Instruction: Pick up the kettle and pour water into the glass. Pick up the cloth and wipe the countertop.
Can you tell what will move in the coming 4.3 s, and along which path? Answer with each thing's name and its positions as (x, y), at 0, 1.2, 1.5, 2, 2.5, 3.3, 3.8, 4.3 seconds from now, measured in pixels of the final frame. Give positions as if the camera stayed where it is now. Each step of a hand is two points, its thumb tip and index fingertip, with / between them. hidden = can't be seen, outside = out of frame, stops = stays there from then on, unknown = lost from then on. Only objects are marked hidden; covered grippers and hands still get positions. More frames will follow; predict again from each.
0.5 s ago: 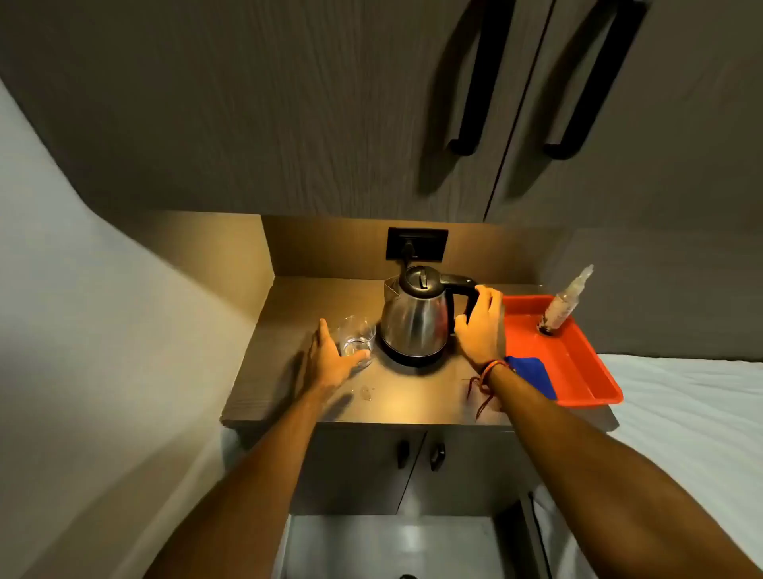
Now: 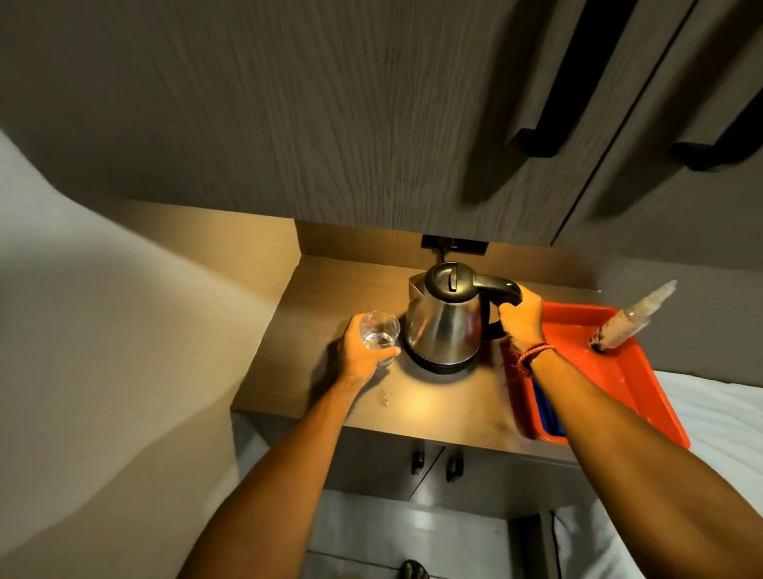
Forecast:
stainless steel electric kettle: (446, 318) (417, 312) (414, 314) (411, 313) (421, 314) (455, 319) stops
clear drinking glass: (379, 334) (357, 335) (354, 337) (356, 340) (359, 334) (356, 324) (355, 320) (345, 322)
folded blue cloth: (547, 409) (547, 409) (547, 409) (547, 409) (547, 409) (547, 409) (560, 406) (539, 358)
left hand: (398, 354)/(373, 319) (376, 359)/(355, 326) (369, 366)/(351, 332) (374, 365)/(355, 327) (376, 354)/(356, 322) (374, 341)/(347, 308) (376, 337)/(346, 306) (408, 333)/(380, 289)
right hand: (508, 314)/(494, 295) (426, 264)/(423, 256) (420, 270)/(416, 258) (410, 265)/(408, 250) (444, 268)/(442, 260) (518, 323)/(509, 296) (569, 397)/(581, 403) (558, 345)/(553, 336)

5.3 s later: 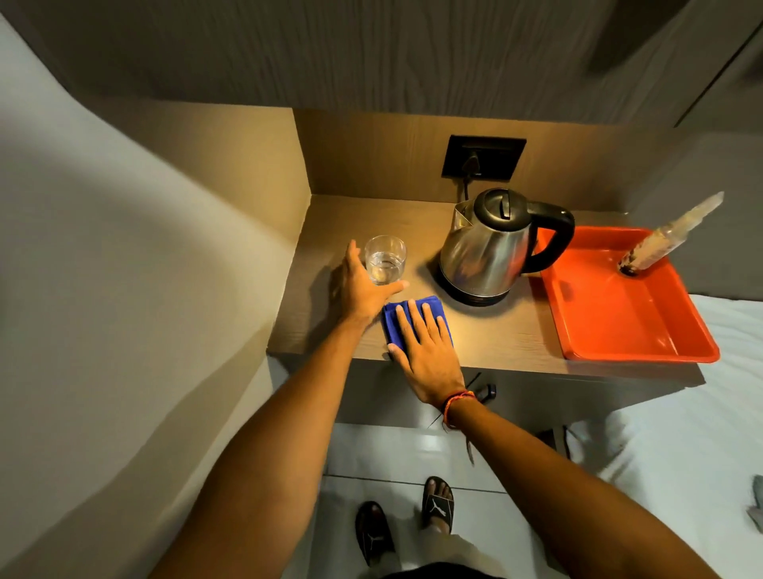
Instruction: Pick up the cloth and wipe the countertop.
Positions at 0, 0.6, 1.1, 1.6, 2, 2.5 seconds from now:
clear drinking glass: (384, 261) (332, 244) (333, 239) (343, 264) (386, 271) (400, 265)
folded blue cloth: (415, 324) (390, 267) (382, 311) (405, 291) (423, 323) (510, 308)
left hand: (407, 286)/(350, 246) (357, 264)/(317, 237) (359, 258)/(317, 229) (366, 284)/(332, 254) (405, 300)/(378, 266) (428, 260)/(403, 232)
right hand: (392, 345)/(405, 310) (366, 284)/(375, 258) (372, 338)/(368, 307) (387, 317)/(387, 287) (432, 311)/(441, 294) (512, 312)/(519, 308)

